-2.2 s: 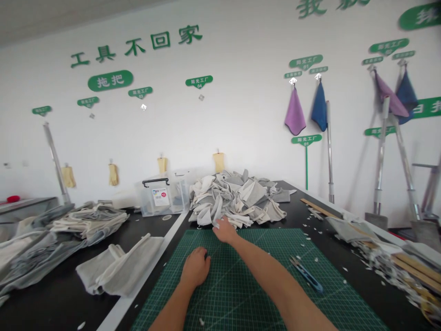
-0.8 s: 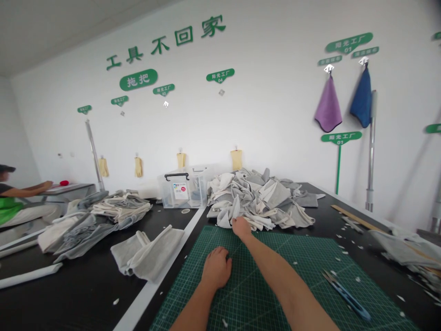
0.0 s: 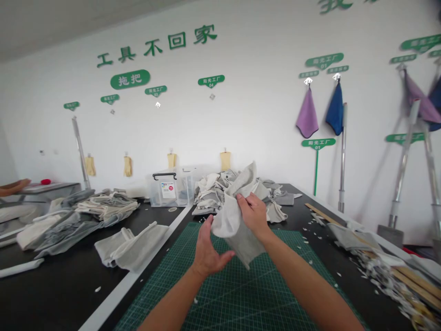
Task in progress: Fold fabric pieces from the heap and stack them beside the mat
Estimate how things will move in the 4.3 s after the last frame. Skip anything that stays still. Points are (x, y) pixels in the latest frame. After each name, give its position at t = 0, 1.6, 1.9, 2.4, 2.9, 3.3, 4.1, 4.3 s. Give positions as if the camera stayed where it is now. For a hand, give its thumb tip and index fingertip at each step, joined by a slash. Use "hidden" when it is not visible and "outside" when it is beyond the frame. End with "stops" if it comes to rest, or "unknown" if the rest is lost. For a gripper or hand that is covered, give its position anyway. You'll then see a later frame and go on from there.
light grey fabric piece: (238, 219) (230, 271) (227, 255) (245, 249) (252, 224) (247, 238) (229, 226) (235, 229)
left hand: (230, 249)/(209, 221) (214, 208)/(219, 211) (211, 207)/(216, 207) (241, 236)/(242, 217) (255, 223)/(256, 212) (232, 212)/(232, 206) (235, 215)/(214, 186) (239, 220)/(227, 192)
right hand: (240, 197)/(243, 210) (241, 219)/(234, 212) (237, 221)/(232, 206) (256, 206)/(253, 199) (277, 202)/(281, 190) (273, 203)/(272, 190) (247, 230)/(238, 208) (252, 223)/(244, 205)

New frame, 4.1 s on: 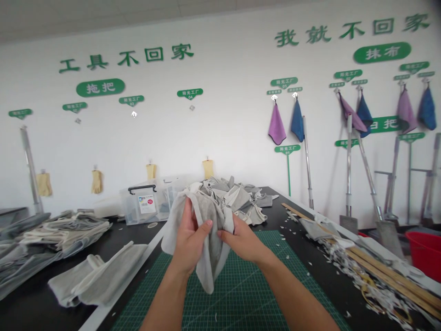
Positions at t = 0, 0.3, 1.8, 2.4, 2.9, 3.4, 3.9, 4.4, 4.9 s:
light grey fabric piece: (207, 230) (213, 233) (215, 238) (212, 243) (215, 242) (218, 245) (218, 248) (219, 255) (218, 247)
left hand: (210, 218)/(191, 193) (215, 222)/(204, 198) (185, 210)/(190, 205) (188, 214)/(190, 208) (185, 212)/(186, 209) (188, 214)/(185, 222) (190, 220)/(188, 217) (197, 216)/(195, 219) (188, 214)/(185, 214)
right hand: (223, 232)/(214, 212) (228, 224)/(221, 209) (245, 211)/(238, 202) (236, 213)/(235, 211) (243, 214)/(242, 210) (246, 212)/(243, 202) (241, 211)/(244, 215) (234, 212)/(232, 216) (243, 205)/(244, 213)

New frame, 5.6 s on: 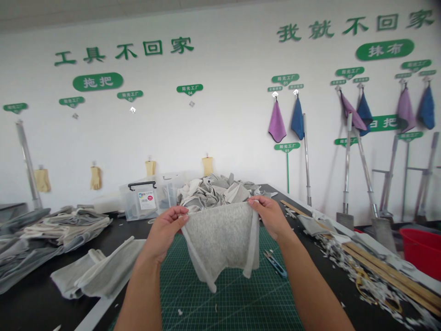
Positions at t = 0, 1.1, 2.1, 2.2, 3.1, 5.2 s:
light grey fabric piece: (222, 239) (223, 235) (220, 231) (220, 231) (225, 238) (211, 271)
left hand: (187, 217)/(187, 212) (184, 215)/(182, 212) (178, 210)/(175, 206) (178, 210)/(174, 206) (182, 221)/(184, 214) (202, 241)/(207, 235)
right hand: (250, 201)/(247, 203) (253, 199)/(251, 199) (257, 198)/(255, 197) (257, 198)/(254, 197) (257, 197)/(256, 196) (217, 249)/(215, 240)

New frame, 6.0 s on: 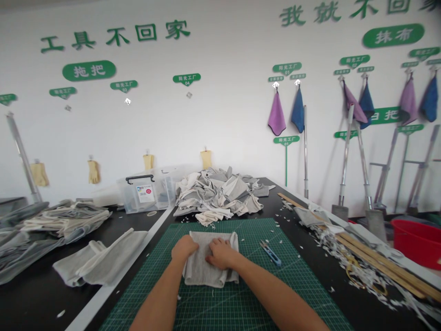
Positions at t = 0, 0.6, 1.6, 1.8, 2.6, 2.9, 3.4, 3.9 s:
light grey fabric piece: (209, 260) (221, 254) (220, 260) stops
left hand: (197, 246)/(195, 246) (215, 238)/(217, 232) (218, 239)/(223, 229) (221, 234)/(222, 229) (221, 237)/(224, 234) (223, 240)/(225, 237) (214, 231)/(216, 232) (211, 245)/(212, 248)
right hand: (207, 258)/(210, 249) (217, 232)/(214, 233) unknown

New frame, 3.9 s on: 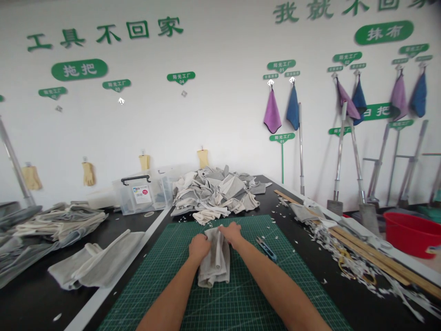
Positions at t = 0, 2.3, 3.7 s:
light grey fabric piece: (215, 257) (120, 252) (113, 254)
left hand: (208, 243)/(209, 245) (112, 241)/(106, 235) (178, 243)/(180, 240)
right hand: (220, 226)/(229, 225) (223, 224)/(222, 226) (197, 218)/(196, 220)

